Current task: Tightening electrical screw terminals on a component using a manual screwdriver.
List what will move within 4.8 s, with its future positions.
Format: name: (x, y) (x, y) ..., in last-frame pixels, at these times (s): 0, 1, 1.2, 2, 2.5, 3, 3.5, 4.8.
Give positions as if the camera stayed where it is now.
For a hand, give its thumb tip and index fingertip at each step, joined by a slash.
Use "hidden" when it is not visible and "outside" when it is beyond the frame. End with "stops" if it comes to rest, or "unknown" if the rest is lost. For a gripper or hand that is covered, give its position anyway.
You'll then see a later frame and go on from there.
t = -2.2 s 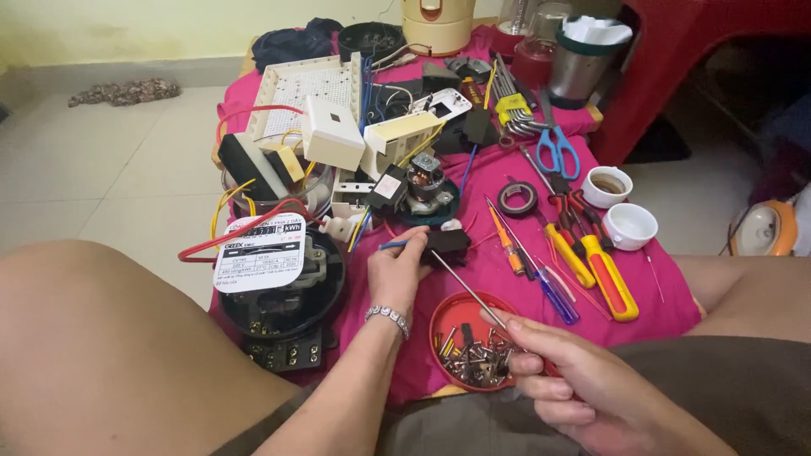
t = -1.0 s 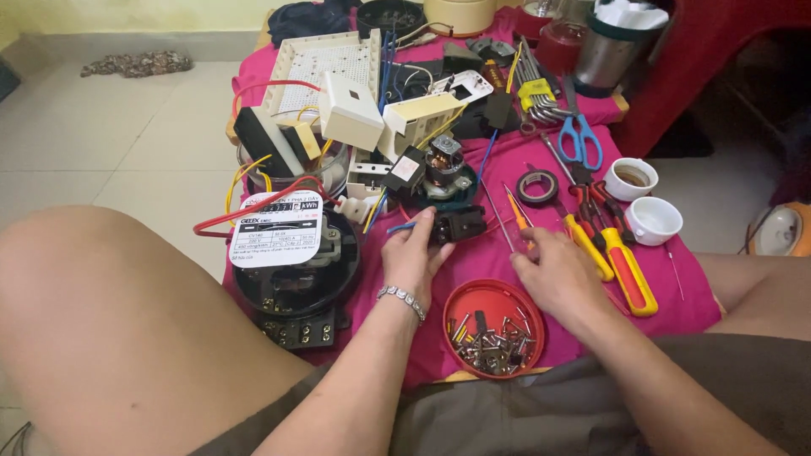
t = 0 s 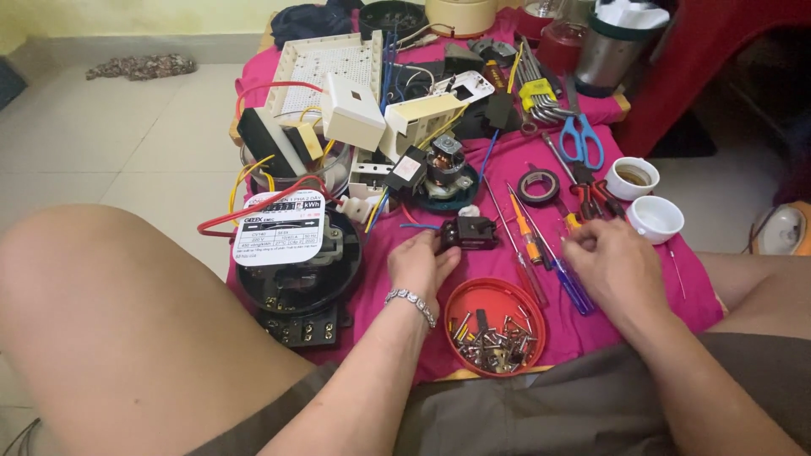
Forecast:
small black terminal component with blue wire: (469, 233) (467, 234) (466, 234) (473, 229) (475, 216) (479, 216) (476, 216) (469, 220)
short pinkish wire piece: (564, 243) (463, 227) (445, 225) (419, 239) (421, 228) (413, 219) stops
left hand: (427, 234)/(435, 234) (453, 226)/(451, 224) (417, 221)/(422, 220) (427, 232)/(433, 232) (435, 224)/(437, 221) (427, 210)/(422, 213) (432, 208)/(422, 208) (436, 214)/(430, 209)
right hand: (570, 246)/(580, 246) (469, 223)/(479, 219) (476, 237)/(478, 219) (481, 252)/(474, 214) (483, 240)/(485, 202) (484, 241)/(494, 203) (479, 241)/(491, 204) (476, 244)/(479, 208)

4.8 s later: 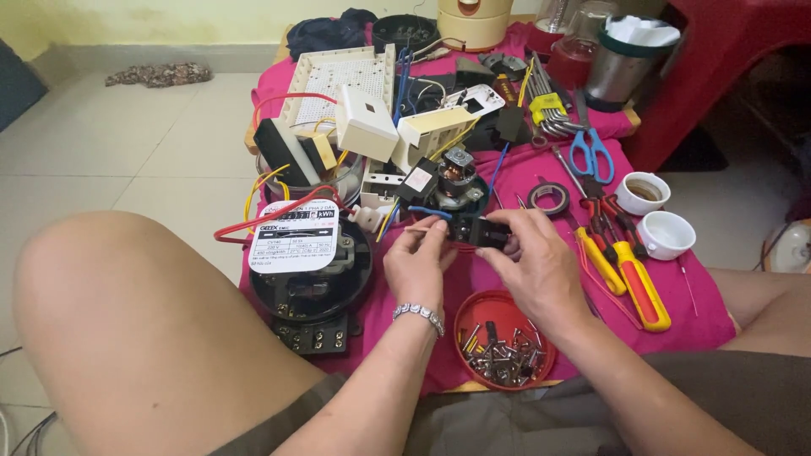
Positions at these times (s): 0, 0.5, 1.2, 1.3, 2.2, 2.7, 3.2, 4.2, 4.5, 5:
long red-handled screwdriver: hidden hidden hidden hidden hidden hidden hidden (526, 261) (546, 252) (557, 307)
left hand: (446, 224)/(439, 219) (450, 224)/(452, 224) (443, 233)/(447, 242) (443, 233)/(447, 241) (445, 227)/(457, 238) (446, 233)/(455, 240) (445, 239)/(449, 241) (439, 236)/(440, 235) (437, 236)/(437, 235) (441, 237)/(446, 234)
right hand: (485, 256)/(489, 219) (484, 254)/(488, 217) (481, 261)/(478, 223) (479, 260)/(479, 223) (488, 255)/(488, 219) (484, 259)/(485, 221) (483, 264)/(482, 227) (540, 276)/(554, 275) (545, 264)/(549, 262) (586, 347)/(575, 318)

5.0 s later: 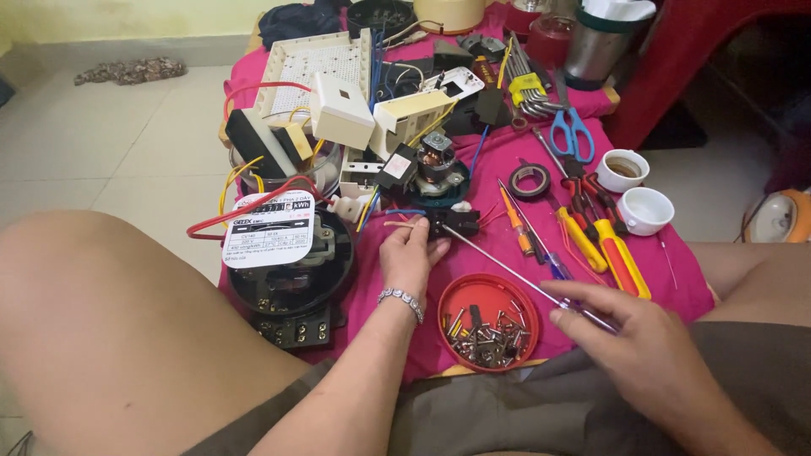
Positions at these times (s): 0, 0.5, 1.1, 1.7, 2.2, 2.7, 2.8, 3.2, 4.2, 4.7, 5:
long red-handled screwdriver: (535, 286) (528, 293) (523, 301) (523, 293) (524, 294) (516, 302) (515, 304) (519, 301) (516, 307) (517, 309) (517, 301)
left hand: (421, 224)/(427, 221) (425, 225)/(432, 224) (426, 225)/(435, 228) (426, 225)/(434, 224) (425, 224)/(434, 225) (427, 225)/(435, 223) (428, 224)/(436, 222) (429, 226)/(437, 223) (436, 223)/(441, 219) (436, 224)/(444, 226) (436, 225)/(444, 228)
right hand: (563, 323)/(552, 296) (549, 323)/(543, 302) (557, 309)/(538, 323) (544, 318)/(539, 299) (551, 319)/(534, 299) (545, 316)/(515, 303) (541, 316)/(514, 315) (538, 325)/(515, 300) (540, 320)/(504, 296) (534, 328)/(505, 301) (532, 335)/(515, 299)

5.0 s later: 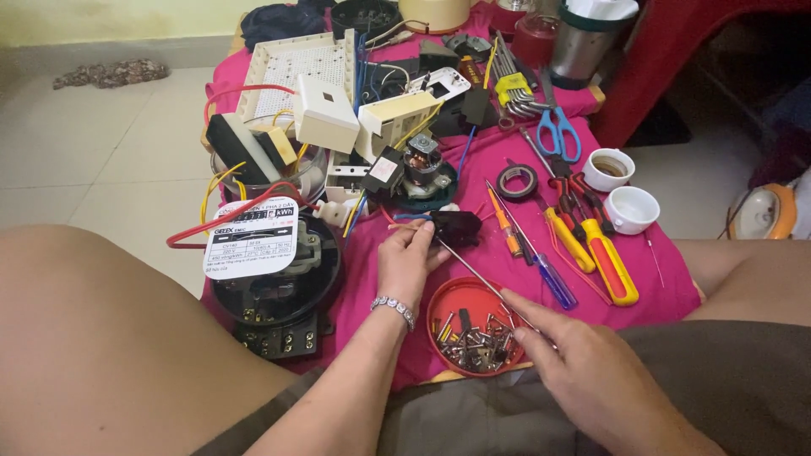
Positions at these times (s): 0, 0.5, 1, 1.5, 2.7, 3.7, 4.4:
left hand: (427, 227)/(436, 229) (427, 224)/(439, 224) (419, 222)/(430, 214) (412, 221)/(420, 213) (420, 222)/(427, 217) (424, 224)/(433, 226) (426, 226)/(432, 227)
right hand: (524, 338)/(508, 302) (522, 322)/(481, 295) (521, 319)/(503, 290) (522, 321)/(501, 295) (541, 308)/(546, 329) (517, 327)/(498, 299) (526, 321)/(504, 300)

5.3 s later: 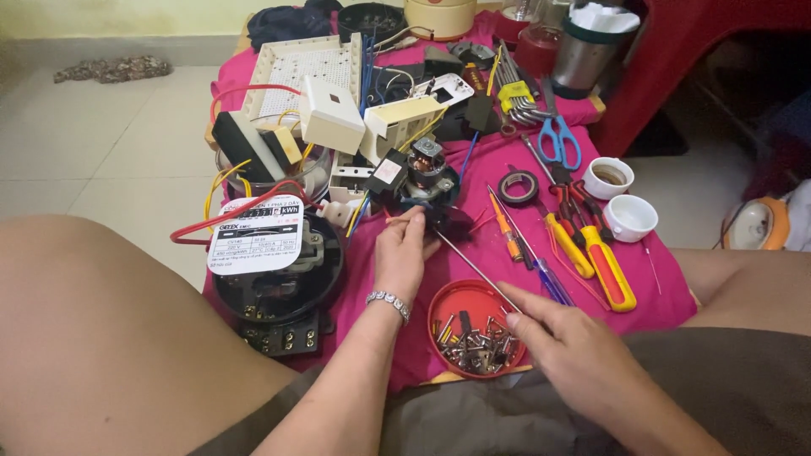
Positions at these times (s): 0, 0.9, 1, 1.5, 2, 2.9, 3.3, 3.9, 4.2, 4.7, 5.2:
long red-handled screwdriver: (511, 301) (509, 291) (508, 290) (513, 272) (537, 283) (531, 304) (530, 307) (526, 305) (524, 302) (522, 300) (517, 291)
small black terminal component with blue wire: (449, 222) (435, 235) (435, 234) (425, 211) (422, 216) (446, 229) (446, 231) (441, 231) stops
short pinkish wire piece: (403, 219) (414, 195) (414, 193) (405, 191) (395, 189) (432, 202) (430, 205) (421, 195) (426, 195) (423, 192) (419, 191)
left hand: (419, 217)/(432, 221) (419, 210)/(413, 204) (421, 209)/(415, 204) (437, 234)/(412, 199) (436, 233)/(415, 199) (433, 215)/(435, 200) (434, 217)/(432, 209) (421, 211)/(427, 203) (424, 209)/(425, 202) (421, 211)/(420, 204) (419, 209)/(415, 202)
right hand: (517, 324)/(503, 296) (518, 319)/(500, 286) (519, 320)/(501, 287) (531, 310)/(516, 276) (532, 292)/(522, 275) (542, 345)/(533, 307) (541, 346)/(533, 308) (536, 345)/(528, 305) (533, 344)/(525, 305) (533, 345)/(525, 304) (535, 338)/(524, 300)

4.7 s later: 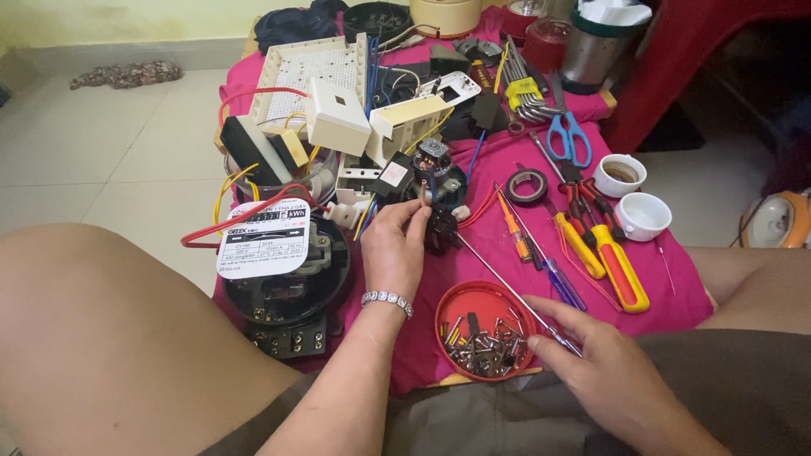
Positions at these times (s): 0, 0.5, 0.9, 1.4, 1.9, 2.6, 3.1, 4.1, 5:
long red-handled screwdriver: (526, 303) (520, 293) (511, 289) (514, 295) (514, 302) (510, 309) (517, 314) (521, 313) (507, 310)
right hand: (538, 349)/(530, 306) (539, 341)/(528, 302) (530, 324)/(516, 299) (530, 327)/(511, 299) (551, 306)/(505, 298) (536, 308)/(489, 301) (542, 314)/(504, 324) (543, 321)/(505, 309) (529, 325)/(491, 297)

